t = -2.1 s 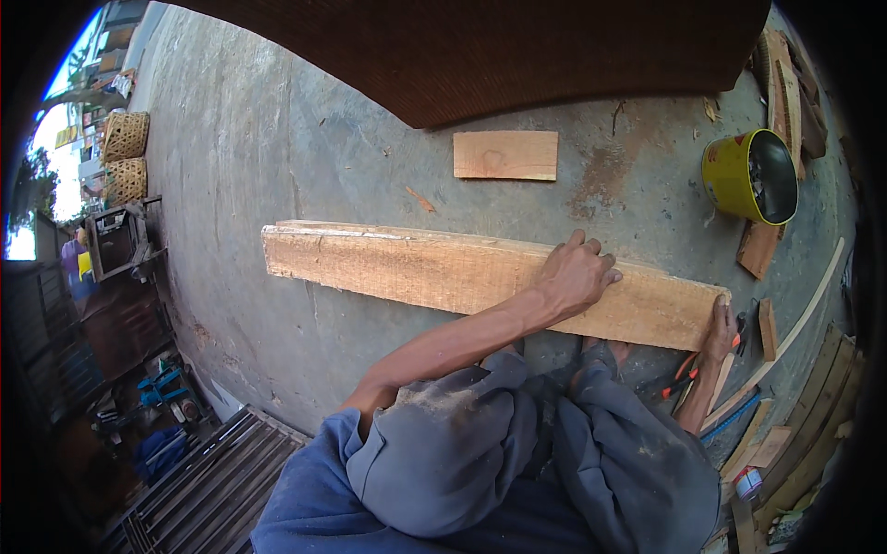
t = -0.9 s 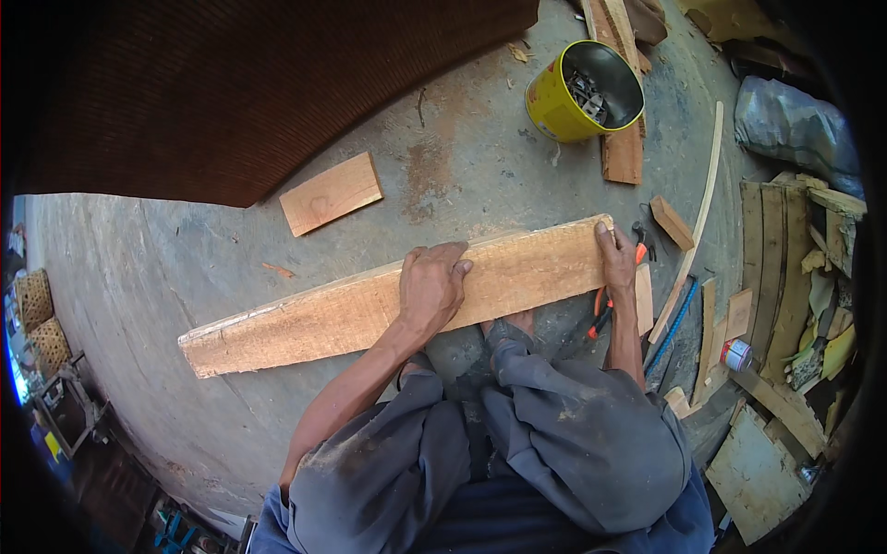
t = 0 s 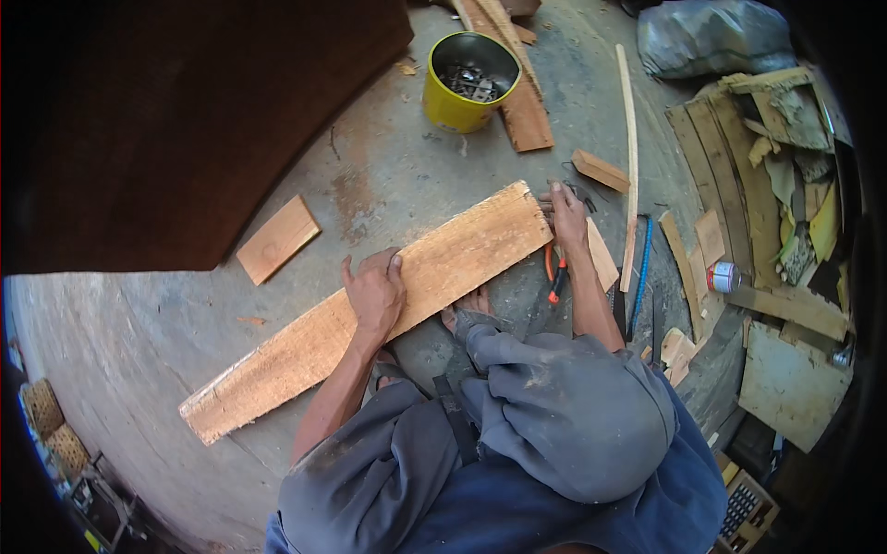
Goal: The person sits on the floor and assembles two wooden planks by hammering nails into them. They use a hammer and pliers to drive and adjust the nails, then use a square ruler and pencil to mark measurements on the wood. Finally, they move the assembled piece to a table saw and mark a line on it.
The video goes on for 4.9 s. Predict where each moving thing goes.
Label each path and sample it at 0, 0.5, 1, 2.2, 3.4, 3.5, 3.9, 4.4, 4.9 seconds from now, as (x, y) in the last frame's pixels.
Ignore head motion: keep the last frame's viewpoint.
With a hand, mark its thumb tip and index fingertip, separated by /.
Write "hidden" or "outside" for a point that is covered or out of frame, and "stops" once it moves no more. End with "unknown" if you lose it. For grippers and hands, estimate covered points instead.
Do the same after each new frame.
long wooden plank assembly: (371, 305) (394, 291) (396, 288) (371, 315) (369, 320) (368, 320) (365, 318) stops
orange-handled claw hammer: (561, 260) (561, 260) (561, 260) (561, 260) (561, 260) (561, 260) (582, 233) (600, 238) (501, 293)
left hand: (397, 257)/(397, 250) (390, 260)/(388, 253) (390, 258)/(389, 255) (400, 269)/(400, 266) (411, 275)/(405, 269) (410, 276)/(404, 271) (410, 280)/(406, 279) (417, 281)/(417, 272) (415, 280)/(417, 269)
right hand: (556, 186)/(548, 187) (544, 216)/(551, 205) (522, 198)/(507, 202) (458, 77)/(455, 81) (434, 264)/(434, 262) (445, 256)/(445, 254) (577, 228)/(590, 221) (588, 226)/(593, 221) (500, 299)/(480, 269)

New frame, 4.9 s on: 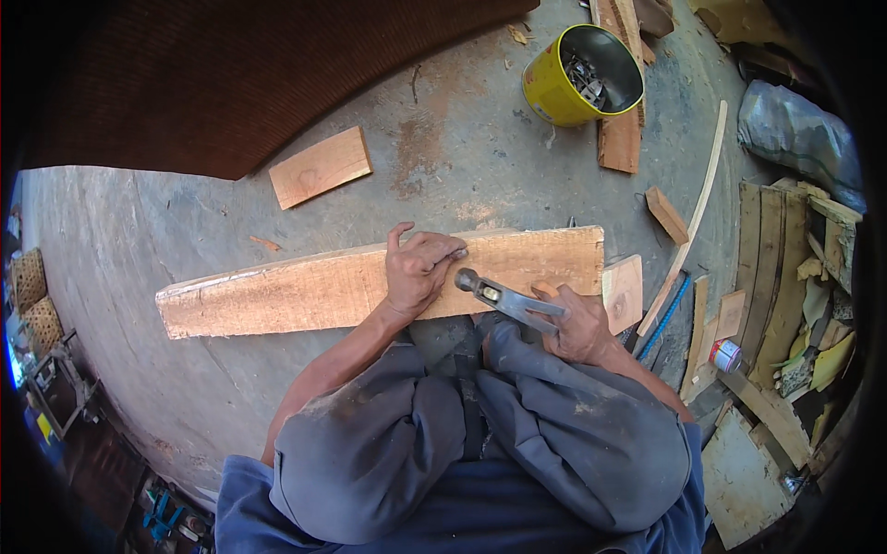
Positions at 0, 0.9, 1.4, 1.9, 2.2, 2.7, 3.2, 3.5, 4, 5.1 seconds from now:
orange-handled claw hammer: (538, 305) (624, 253) (607, 246) (608, 269) (606, 269) (604, 264) (549, 301) (571, 313) (526, 281) (595, 257)
right hand: (536, 312)/(530, 279) (606, 256)/(614, 244) (590, 250)/(591, 244) (590, 273)/(594, 258) (589, 270)/(592, 257) (593, 267)/(601, 256) (546, 313)/(543, 287) (544, 321)/(544, 301) (540, 302)/(551, 293) (577, 266)/(599, 254)

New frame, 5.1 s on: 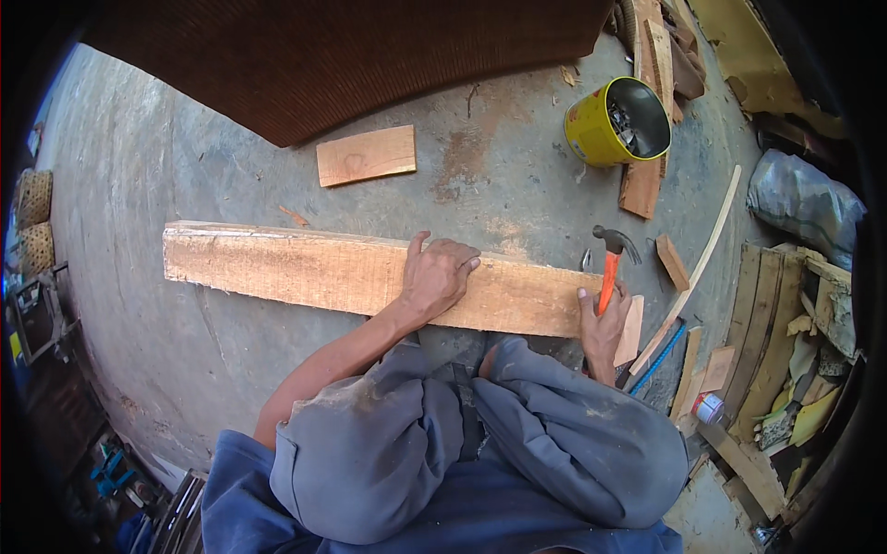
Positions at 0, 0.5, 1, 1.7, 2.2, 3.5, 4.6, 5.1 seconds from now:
long wooden plank assembly: (388, 277) (412, 259) (408, 263) (407, 255) (397, 245) (419, 244) (454, 244) (471, 242)
orange-handled claw hammer: (607, 284) (635, 227) (573, 253) (554, 267) (609, 245) (643, 287) stops
left hand: (473, 263)/(471, 256) (408, 230)/(403, 227) (414, 225)/(401, 231) (420, 199)/(407, 210) (408, 191)/(397, 205) (321, 321)/(327, 279) (427, 292)/(429, 250) (482, 224)/(485, 218)
right hand: (588, 291)/(609, 283) (616, 228)/(628, 236) (578, 281)/(578, 272) (568, 280)/(579, 278) (562, 271)/(570, 270) (658, 202)/(669, 187) (631, 123)/(632, 119) (571, 248)/(586, 237)

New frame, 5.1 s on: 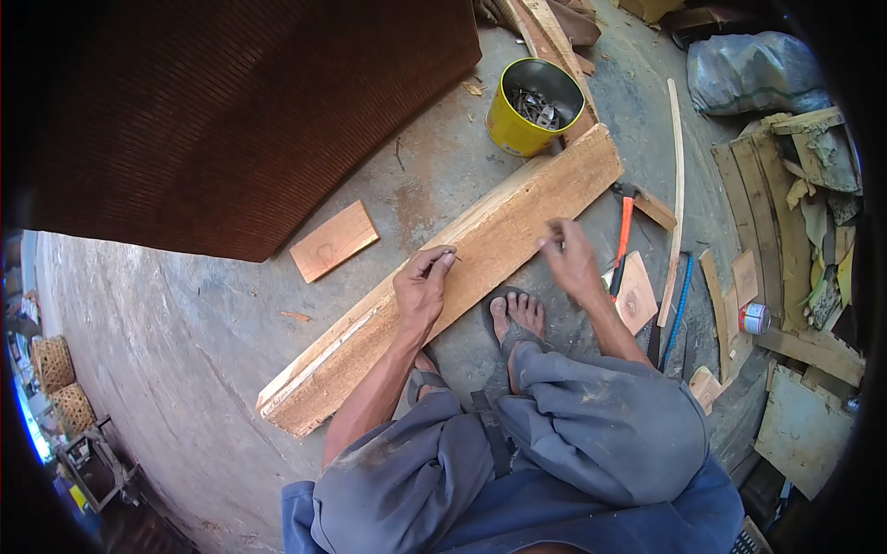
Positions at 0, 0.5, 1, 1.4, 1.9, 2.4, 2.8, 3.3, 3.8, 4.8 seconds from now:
long wooden plank assembly: (450, 280) (445, 277) (440, 278) (441, 275) (443, 287) (436, 274) (435, 276) (439, 276) (432, 283) (435, 284)
orange-handled claw hammer: (624, 242) (635, 227) (516, 268) (515, 262) (525, 263) (513, 245) (523, 236) (520, 251) (553, 208) (513, 257)
small metal nail: (455, 256) (452, 247) (443, 239) (435, 234) (427, 241) (427, 241) (427, 241) (427, 241) (427, 241) hidden
left hand: (453, 261)/(454, 254) (446, 245)/(449, 237) (442, 238)/(447, 229) (442, 241)/(448, 231) (416, 268)/(404, 279) (413, 246)/(398, 268) (400, 241)/(392, 264) (405, 243)/(399, 267) (405, 244)/(397, 266) (404, 243)/(401, 250)
right hand: (544, 243)/(554, 226) (622, 230)/(630, 224) (530, 282)/(531, 260) (522, 283)/(524, 260) (533, 281)/(533, 269) (526, 268)/(525, 253) (530, 264)/(531, 245) (527, 275)/(541, 276) (538, 252)/(546, 252) (521, 272)/(530, 264)

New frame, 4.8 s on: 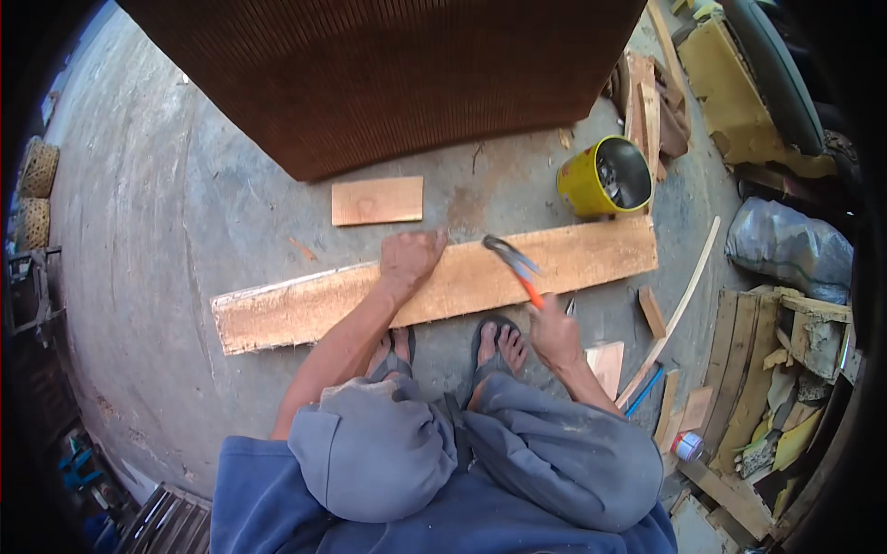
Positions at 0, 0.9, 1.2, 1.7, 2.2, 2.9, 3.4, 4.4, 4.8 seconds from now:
long wooden plank assembly: (446, 281) (460, 270) (453, 272) (440, 296) (476, 294) (497, 299) (503, 297) (503, 292) (498, 285)
orange-handled claw hammer: (532, 292) (602, 324) (602, 324) (602, 324) (602, 324) (602, 324) (600, 322) (550, 339) (528, 335)
small metal nail: hidden hidden hidden hidden hidden (546, 267) (509, 278) (529, 289) (517, 286)
left hand: (439, 232)/(431, 236) (311, 293)/(310, 277) (223, 290)/(221, 293) (227, 293)/(228, 299) (264, 311)/(264, 316) (463, 286)/(466, 281) (489, 269)/(488, 264) (477, 286)/(492, 280) (471, 284)/(484, 276)
right hand: (533, 309)/(542, 306) (641, 257)/(653, 245) (598, 162)/(593, 157) (585, 168)/(587, 171) (583, 159)/(582, 153) (537, 298)/(542, 289) (575, 332)/(592, 325) (542, 354)/(550, 347) (528, 347)/(537, 345)

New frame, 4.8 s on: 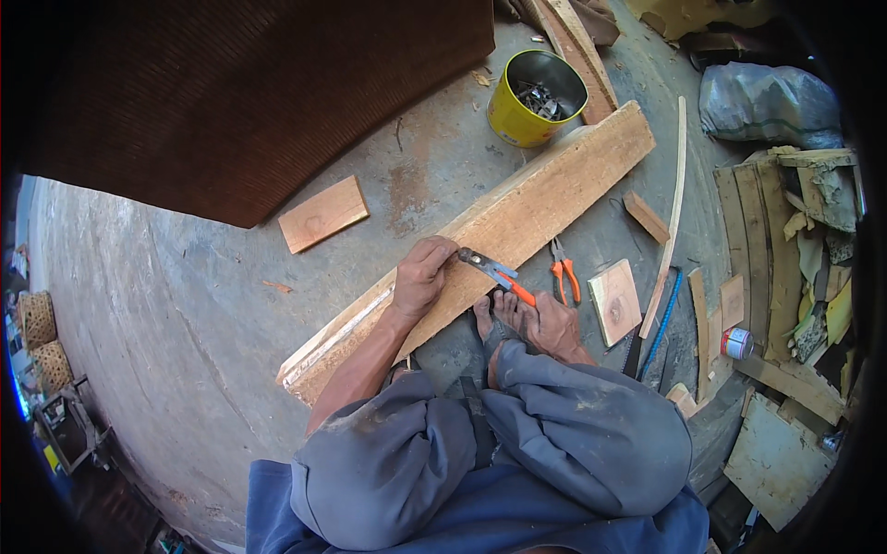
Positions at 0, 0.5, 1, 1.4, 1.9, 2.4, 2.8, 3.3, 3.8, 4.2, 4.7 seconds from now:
long wooden plank assembly: (474, 252) (470, 262) (468, 250) (467, 256) (460, 258) (457, 260) (458, 262) (458, 264) (450, 260) (457, 257) (456, 255)
orange-handled claw hammer: (521, 292) (539, 279) (548, 287) (615, 284) (481, 255) (489, 263) (480, 277) (489, 247) (500, 233) (537, 290) (551, 292)
left hand: (446, 260)/(455, 248) (385, 295)/(379, 291) (375, 280)/(373, 285) (377, 282)/(375, 285) (380, 280)/(378, 284) (384, 278)/(381, 283) (381, 277)/(378, 283) (381, 275)/(378, 281) (380, 271)/(379, 274) (380, 269)/(376, 275) (386, 274)/(382, 280)
right hand: (529, 305)/(537, 299) (539, 295)/(545, 295) (529, 298)/(534, 285) (554, 302)/(555, 283) (513, 288)/(524, 265) (519, 293)/(530, 271) (524, 288)/(534, 270) (525, 268)/(536, 256) (524, 266)/(540, 260) (521, 266)/(536, 258) (521, 273)/(536, 269)

